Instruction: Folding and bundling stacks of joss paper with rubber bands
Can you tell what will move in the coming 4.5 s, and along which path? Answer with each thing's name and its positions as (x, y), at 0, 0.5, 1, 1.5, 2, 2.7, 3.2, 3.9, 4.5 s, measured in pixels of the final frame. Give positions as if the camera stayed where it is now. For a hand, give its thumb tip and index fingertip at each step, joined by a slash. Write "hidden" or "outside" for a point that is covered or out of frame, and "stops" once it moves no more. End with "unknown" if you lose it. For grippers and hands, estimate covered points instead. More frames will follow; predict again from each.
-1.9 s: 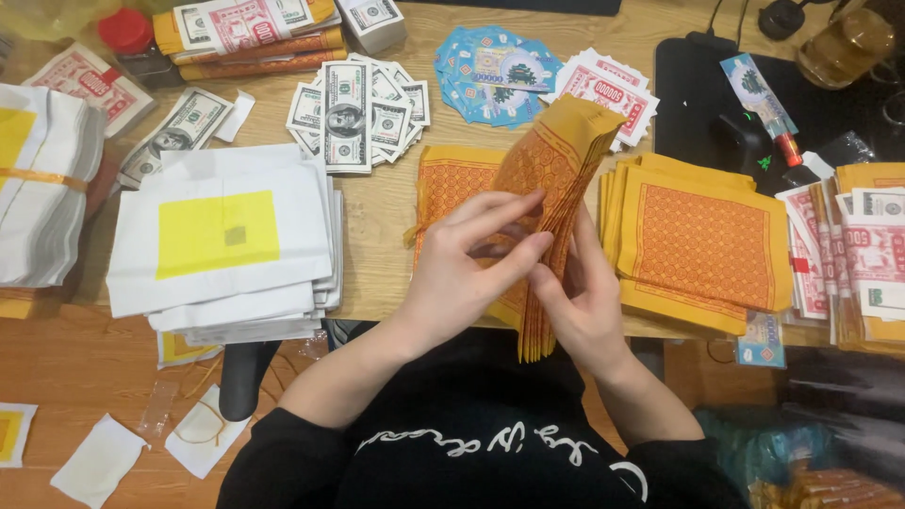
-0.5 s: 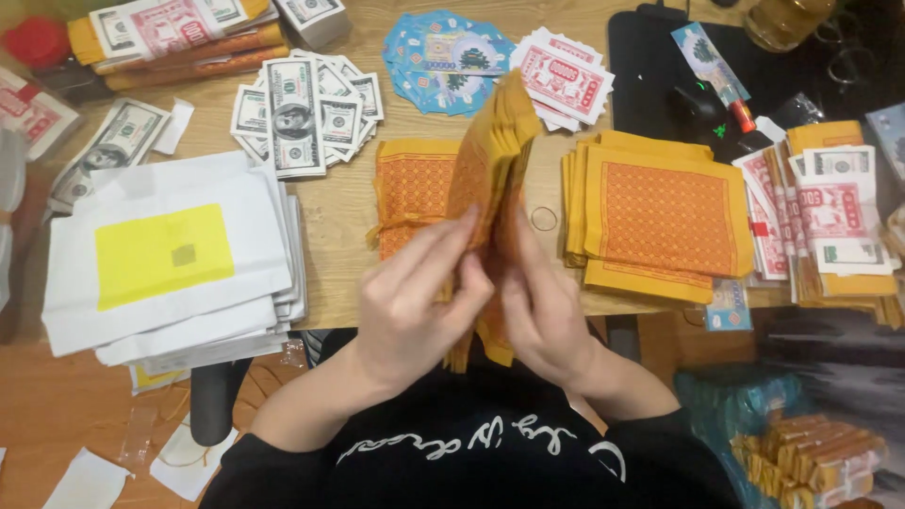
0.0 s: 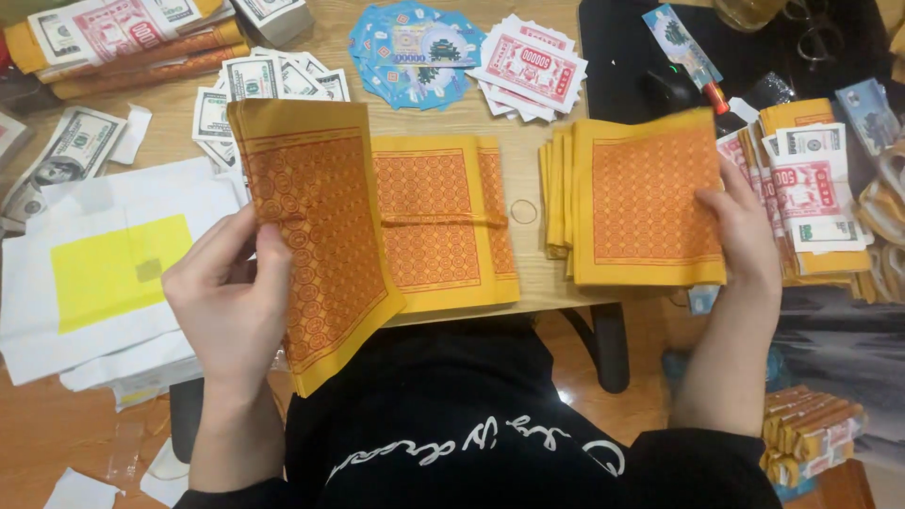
orange patterned joss paper stack: (320, 238) (344, 243) (490, 279) (633, 200) (660, 198) (644, 207) stops
orange patterned joss paper stack: (428, 222) (428, 222) (428, 222) (428, 222) (428, 222) (428, 222) (428, 222) (408, 230) (458, 328)
left hand: (267, 226)/(281, 238) (296, 230)/(304, 233) (522, 341)/(535, 311) (513, 348)/(529, 306) (442, 317)/(445, 271) (442, 307)/(433, 284) (442, 322)/(441, 283) (429, 304)/(428, 305) (353, 382)/(413, 293)
right hand: (698, 193)/(718, 152) (708, 198)/(722, 165) (602, 241)/(550, 223) (733, 212)/(752, 158) (730, 210)/(744, 179) (739, 197)/(750, 168) (544, 279)/(528, 258) (518, 287)/(497, 248) (521, 283)/(529, 264)

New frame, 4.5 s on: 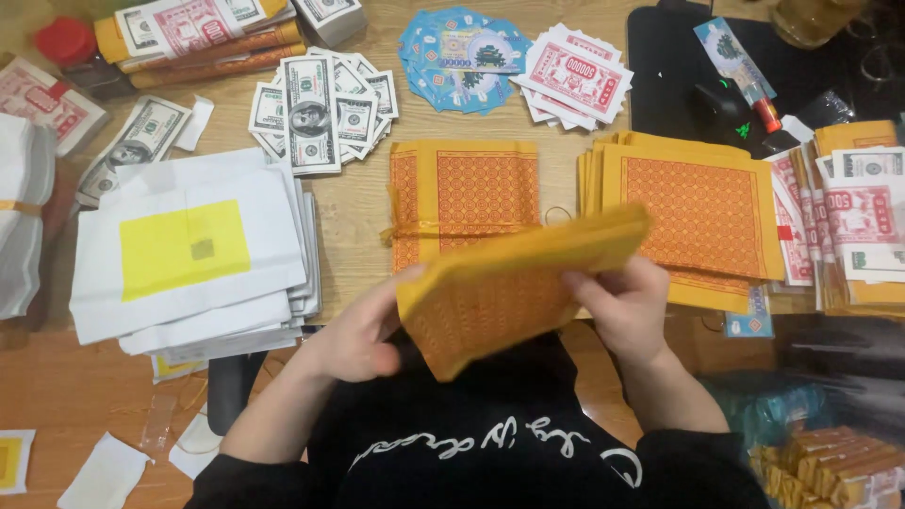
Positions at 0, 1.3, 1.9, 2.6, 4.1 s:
orange patterned joss paper stack: (516, 287) (502, 226) (494, 227) (491, 228) (415, 217)
orange patterned joss paper stack: (523, 283) (524, 220) (519, 222) (517, 224) (706, 197)
left hand: (392, 354)/(453, 277) (516, 261)/(493, 190) (518, 266)/(489, 192) (514, 262)/(491, 192) (383, 213)/(383, 176)
right hand: (557, 278)/(567, 261) (518, 226)/(517, 202) (519, 228)/(513, 212) (515, 227)/(508, 220) (781, 184)/(775, 159)

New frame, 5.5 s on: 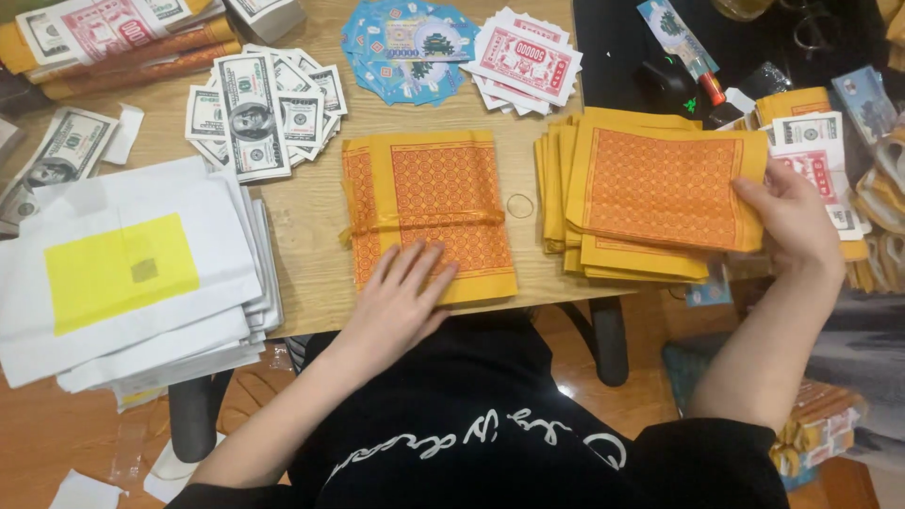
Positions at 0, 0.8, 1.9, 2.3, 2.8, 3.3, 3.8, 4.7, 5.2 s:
orange patterned joss paper stack: (667, 188) (649, 194) stops
orange patterned joss paper stack: (443, 215) (443, 215) (492, 284) (460, 268) (466, 264) (448, 277) (463, 264) stops
left hand: (449, 312)/(456, 265) (433, 302)/(434, 272) (443, 303)/(440, 276) (416, 217)/(394, 190) (467, 279)/(448, 225) (449, 264)/(447, 242) (456, 262)/(448, 226) stops
right hand: (737, 181)/(733, 159) (527, 286)/(512, 246) (541, 298)/(543, 262) (516, 265)/(549, 294) (478, 276)/(466, 242) (442, 312)/(480, 215) (450, 292)/(488, 198) (458, 295)/(489, 205) (472, 291)/(491, 211)

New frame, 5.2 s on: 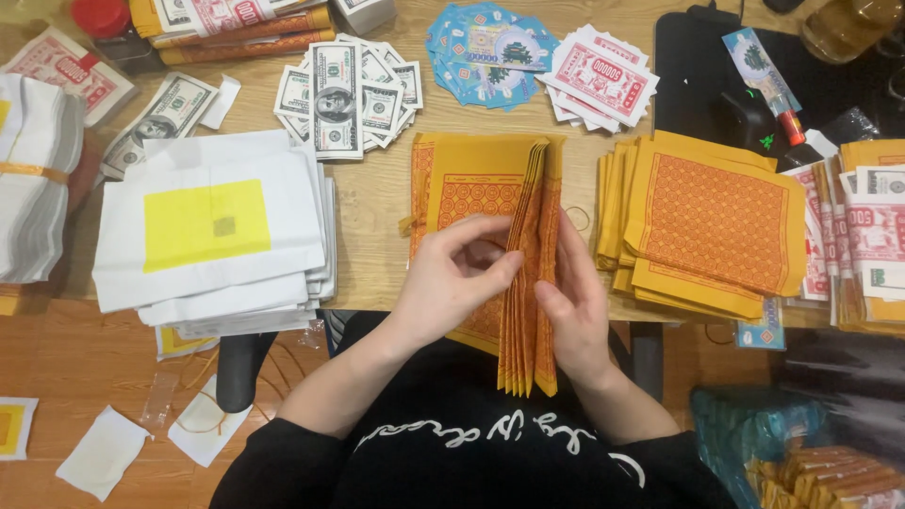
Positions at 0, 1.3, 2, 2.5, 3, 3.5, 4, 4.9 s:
orange patterned joss paper stack: (518, 266) (392, 227) (515, 186) (594, 234) (724, 216) stops
orange patterned joss paper stack: (547, 269) (713, 244) (732, 195) (732, 195) hidden hidden hidden hidden
left hand: (519, 261)/(516, 223) (365, 198)/(384, 186) (487, 276)/(513, 243) (561, 323)/(579, 280) (500, 305)/(507, 246) (483, 305)/(503, 256) (485, 297)/(484, 271) (476, 276)/(474, 278)
right hand: (532, 286)/(559, 213) (785, 241)/(800, 201) (724, 214)/(677, 206) (688, 242)/(691, 201) (818, 248)/(814, 221) (815, 245)/(806, 223) (706, 243)/(697, 222) (555, 282)/(542, 254)

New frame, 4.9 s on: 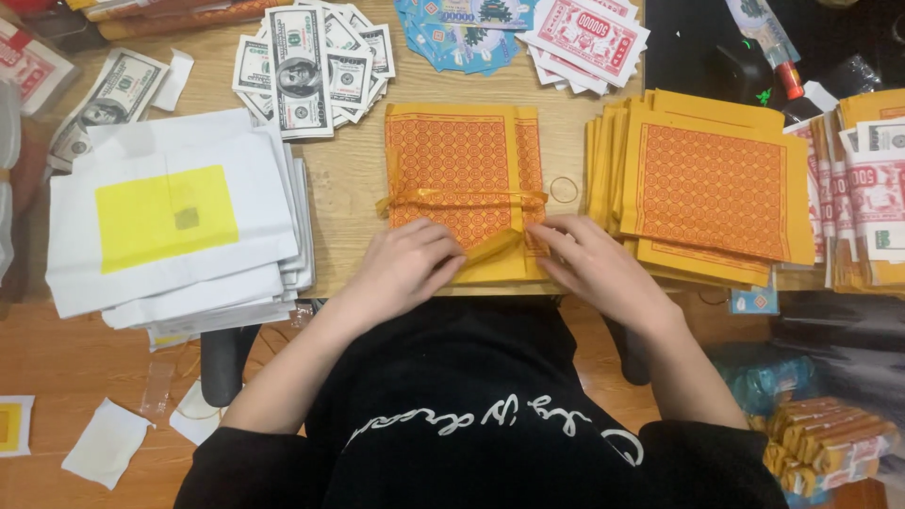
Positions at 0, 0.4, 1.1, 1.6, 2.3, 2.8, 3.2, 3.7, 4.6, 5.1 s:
orange patterned joss paper stack: (455, 191) (452, 188) (459, 207) (531, 246) (518, 196) (508, 224) (507, 229) (501, 236) stops
left hand: (459, 259)/(458, 262) (475, 269)/(471, 265) (477, 294)/(471, 294) (434, 296)/(484, 237) (516, 282)/(488, 186) (501, 264)/(489, 189) (504, 265)/(491, 184) (490, 255)/(488, 183) stops
right hand: (543, 261)/(528, 232) (547, 254)/(529, 223) (534, 266)/(503, 232) (592, 192)/(615, 162) (506, 251)/(514, 240) (513, 231)/(508, 215) (511, 226)/(504, 222) (511, 227)/(504, 215) stops

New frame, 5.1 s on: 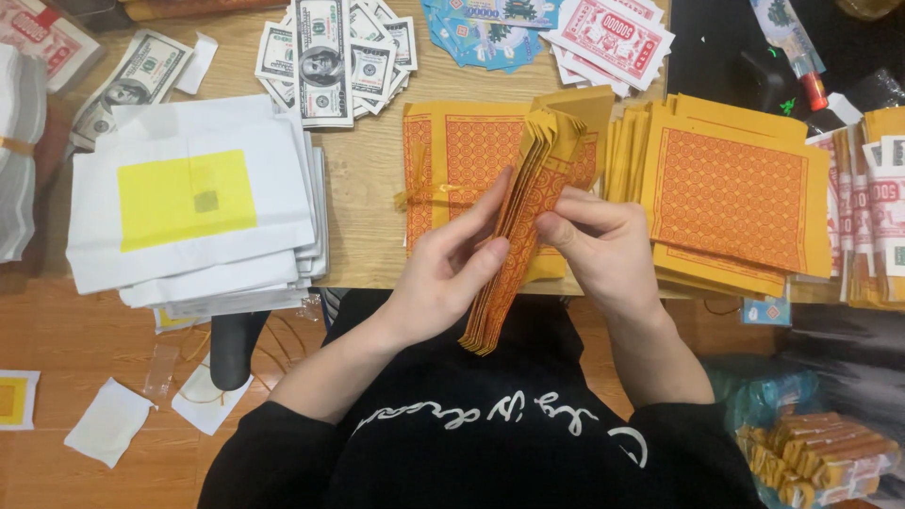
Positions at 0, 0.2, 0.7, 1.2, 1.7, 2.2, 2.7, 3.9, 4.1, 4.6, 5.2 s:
orange patterned joss paper stack: (516, 226) (513, 228) (519, 217) (521, 217) (508, 217) (422, 171) (473, 183) (745, 191) stops
orange patterned joss paper stack: (542, 219) (537, 221) (538, 214) (539, 214) (542, 205) (786, 174) (737, 192) hidden hidden hidden hidden
orange patterned joss paper stack: (478, 167) (478, 167) (478, 167) (478, 167) (478, 167) (478, 167) (478, 167) (478, 167) (478, 167) (510, 176) (527, 227)
left hand: (506, 246)/(509, 177) (501, 243)/(505, 178) (510, 243)/(511, 175) (520, 249)/(514, 176) (501, 235)/(501, 176) (391, 162)/(404, 138) (447, 201)/(458, 159) (493, 274)/(494, 232) (491, 261)/(487, 240) (481, 238)/(480, 236) (412, 227)/(455, 204)
right hand: (527, 219)/(525, 203) (532, 216)/(527, 206) (526, 228)/(533, 201) (525, 221)/(532, 198) (522, 221)/(536, 214) (873, 157)/(857, 149) (836, 157)/(836, 149) (863, 206)/(864, 212) (732, 224)/(726, 200) (572, 265)/(554, 212) (557, 242)/(559, 217)

